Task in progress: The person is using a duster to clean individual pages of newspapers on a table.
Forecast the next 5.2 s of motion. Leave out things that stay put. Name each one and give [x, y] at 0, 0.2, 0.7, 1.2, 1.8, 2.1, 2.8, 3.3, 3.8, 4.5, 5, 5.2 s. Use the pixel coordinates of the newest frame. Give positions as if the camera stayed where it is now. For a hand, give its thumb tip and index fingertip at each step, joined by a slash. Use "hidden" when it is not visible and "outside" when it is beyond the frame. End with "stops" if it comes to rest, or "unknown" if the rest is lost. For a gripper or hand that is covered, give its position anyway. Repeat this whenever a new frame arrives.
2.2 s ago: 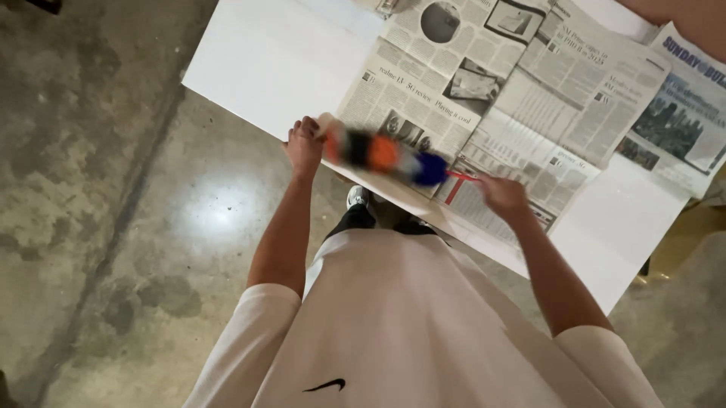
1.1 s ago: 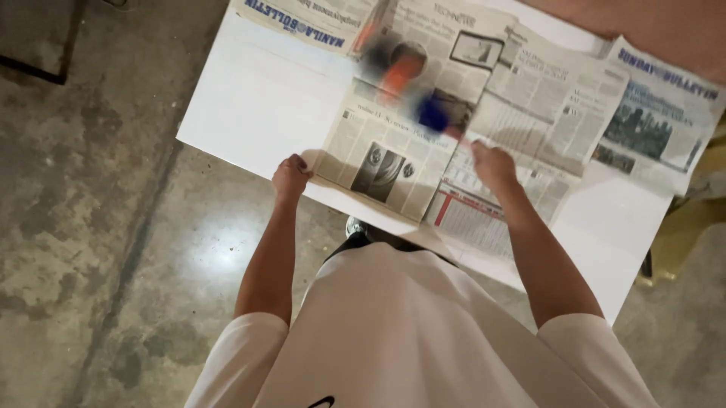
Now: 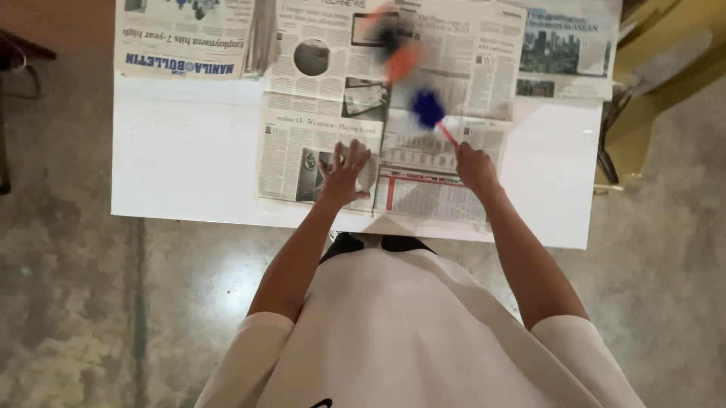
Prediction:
multicolored feather duster: [411, 79] [509, 80] [457, 125] [420, 183] [534, 148] [469, 161] [499, 72] [520, 122] [522, 125] [512, 130] [522, 135] [525, 132]
left hand: [368, 195]/[370, 150] [370, 194]/[369, 149] [372, 192]/[367, 147] [375, 191]/[369, 146] [391, 191]/[392, 153] [388, 189]/[401, 162] [448, 215]/[459, 189] [447, 201]/[451, 193] [449, 213]/[454, 200] [451, 211]/[448, 207] [440, 205]/[437, 199] [445, 199]/[442, 196]
right hand: [466, 156]/[469, 160] [484, 166]/[488, 167] [472, 212]/[473, 208] [474, 236]/[480, 248] [503, 226]/[501, 230] [508, 224]/[512, 233] [525, 143]/[526, 156] [514, 197]/[500, 207] [511, 199]/[497, 202] [504, 205]/[494, 206] [509, 206]/[498, 210] [510, 204]/[499, 208]

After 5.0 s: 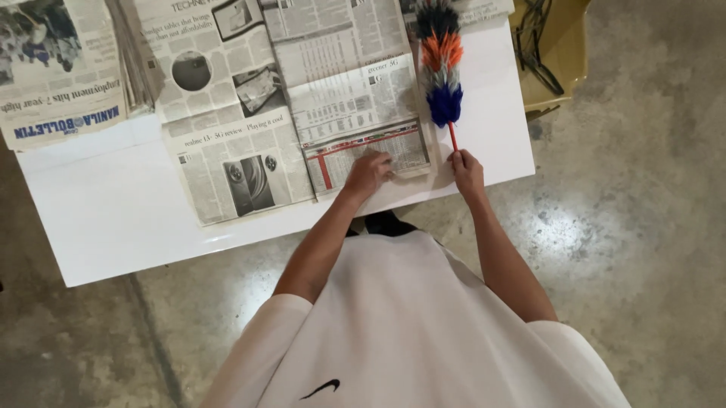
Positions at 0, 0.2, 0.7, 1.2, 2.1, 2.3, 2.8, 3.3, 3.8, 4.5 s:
multicolored feather duster: [444, 77] [445, 72] [432, 44] [427, 25] [317, 58] [300, 70] [328, 49] [296, 74] [294, 4] [256, 102]
newspaper with comics and lifestyle pages: [288, 91] [288, 87] [288, 84] [293, 82] [280, 89] [276, 91] [278, 88] [257, 92] stops
left hand: [395, 174]/[390, 169] [395, 165]/[392, 164] [399, 155]/[399, 151] [416, 138]/[409, 109] [222, 195]/[220, 187] [230, 193]/[225, 193] [228, 198]/[217, 191] [256, 202]/[235, 174] [260, 202]/[235, 173] [260, 186]/[238, 164]
right hand: [456, 152]/[448, 159] [456, 149]/[447, 157] [434, 134]/[440, 140] [425, 120]/[435, 136] [374, 124]/[373, 122] [357, 131]/[357, 126] [374, 120]/[377, 129] [374, 83]/[376, 91] [351, 69]/[363, 76] [339, 111]/[328, 101]

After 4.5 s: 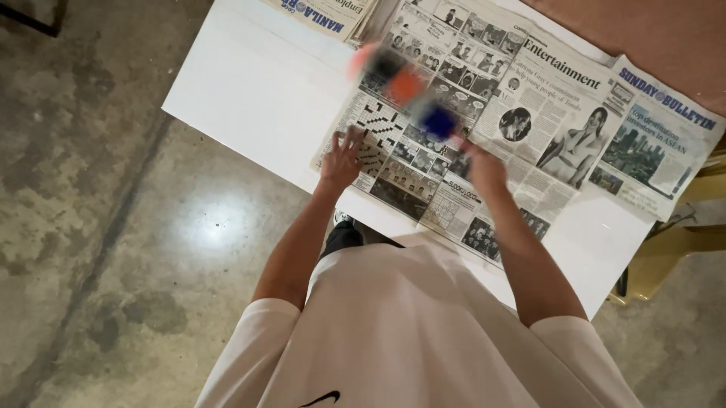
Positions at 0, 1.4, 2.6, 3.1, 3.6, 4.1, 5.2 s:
multicolored feather duster: [419, 102] [448, 136] [509, 109] [491, 121] [510, 153] [504, 185] [502, 209]
left hand: [362, 163]/[362, 133] [360, 139]/[363, 117] [405, 183]/[413, 154] [405, 181]/[411, 141] [401, 180]/[408, 138] [398, 175]/[406, 140] [409, 179]/[424, 153]
right hand: [472, 167]/[471, 152] [460, 209]/[462, 204] [497, 182]/[493, 181] [508, 203]/[507, 186] [504, 232]/[508, 213] [476, 258]/[484, 244] [481, 272]/[487, 262]

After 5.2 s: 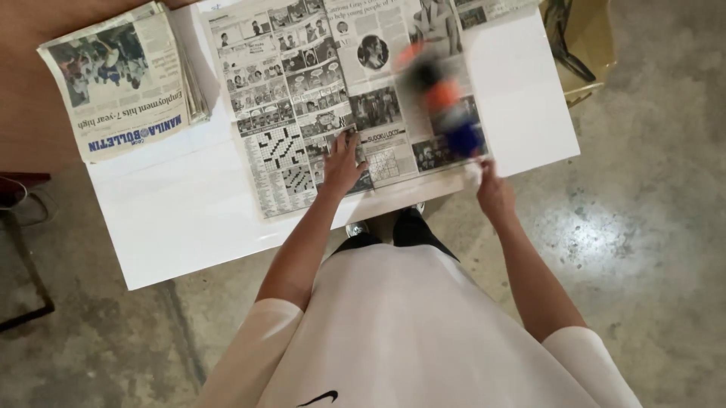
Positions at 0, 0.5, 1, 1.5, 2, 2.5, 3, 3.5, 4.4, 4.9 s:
multicolored feather duster: [450, 113] [442, 26] [402, 37] [477, 18] [475, 20] [453, 3] [449, 9] outside outside [312, 128]
newspaper with comics and lifestyle pages: [348, 95] [348, 95] [348, 95] [348, 95] [343, 78] [339, 84] [339, 94] [339, 86] [354, 83] [358, 86]
left hand: [366, 160]/[357, 132] [369, 156]/[362, 135] [393, 158]/[386, 132] [427, 165]/[432, 150] [418, 147]/[423, 137] [450, 113]/[425, 93] [391, 108]/[387, 97] [420, 112]/[411, 100] [270, 187]/[249, 174] [319, 183]/[297, 160]
right hand: [483, 173]/[479, 161] [464, 100]/[463, 89] [466, 88]/[461, 80] [492, 89]/[489, 84] [474, 106]/[477, 96] [437, 102]/[454, 85] [453, 96]/[460, 87] [446, 87]/[466, 75] [458, 84]/[456, 83] [384, 130]/[384, 129]

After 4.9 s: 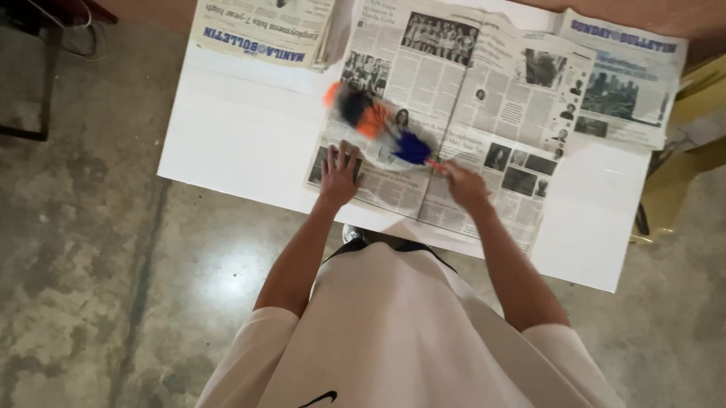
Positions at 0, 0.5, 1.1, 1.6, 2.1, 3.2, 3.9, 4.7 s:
multicolored feather duster: [386, 129] [436, 76] [389, 91] [380, 147] [411, 119] [439, 77] [436, 38] [520, 95]
left hand: [363, 180]/[357, 148] [371, 195]/[355, 151] [357, 189]/[350, 147] [325, 170]/[320, 152] [320, 176]/[306, 177] [350, 171]/[334, 133] stops
right hand: [447, 168]/[446, 167] [472, 142]/[468, 137] [458, 128]/[459, 131] [437, 173]/[442, 175] [463, 161]/[469, 164] [474, 135]/[476, 138] [457, 104]/[457, 105] [508, 172]/[507, 178]

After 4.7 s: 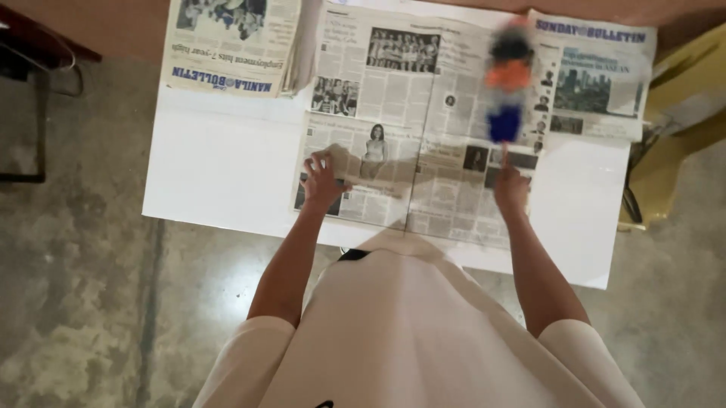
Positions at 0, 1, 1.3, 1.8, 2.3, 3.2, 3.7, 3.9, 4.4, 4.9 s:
multicolored feather duster: [507, 95] [487, 167] [522, 193] [581, 204] [576, 173] [467, 78] [465, 86] [451, 92] [371, 136] [385, 93]
newspaper with comics and lifestyle pages: [422, 134] [422, 134] [422, 134] [422, 134] [430, 127] [419, 131] [379, 110] [374, 109] [386, 122] [386, 122]
left hand: [349, 188]/[328, 153] [410, 195]/[417, 160] [405, 188]/[412, 158] [408, 197]/[434, 179] [435, 205]/[445, 190] [428, 157]/[422, 158] [323, 172]/[321, 172] [313, 174]/[312, 173] [370, 194]/[348, 166] [364, 199]/[339, 165]
right hand: [503, 172]/[503, 178] [486, 243]/[493, 223] [498, 271]/[504, 250] [523, 253]/[530, 254] [518, 235]/[526, 228] [446, 175]/[451, 172] [460, 161]/[450, 169] [450, 168]/[444, 176] [440, 174]/[437, 170] [456, 138]/[452, 139]

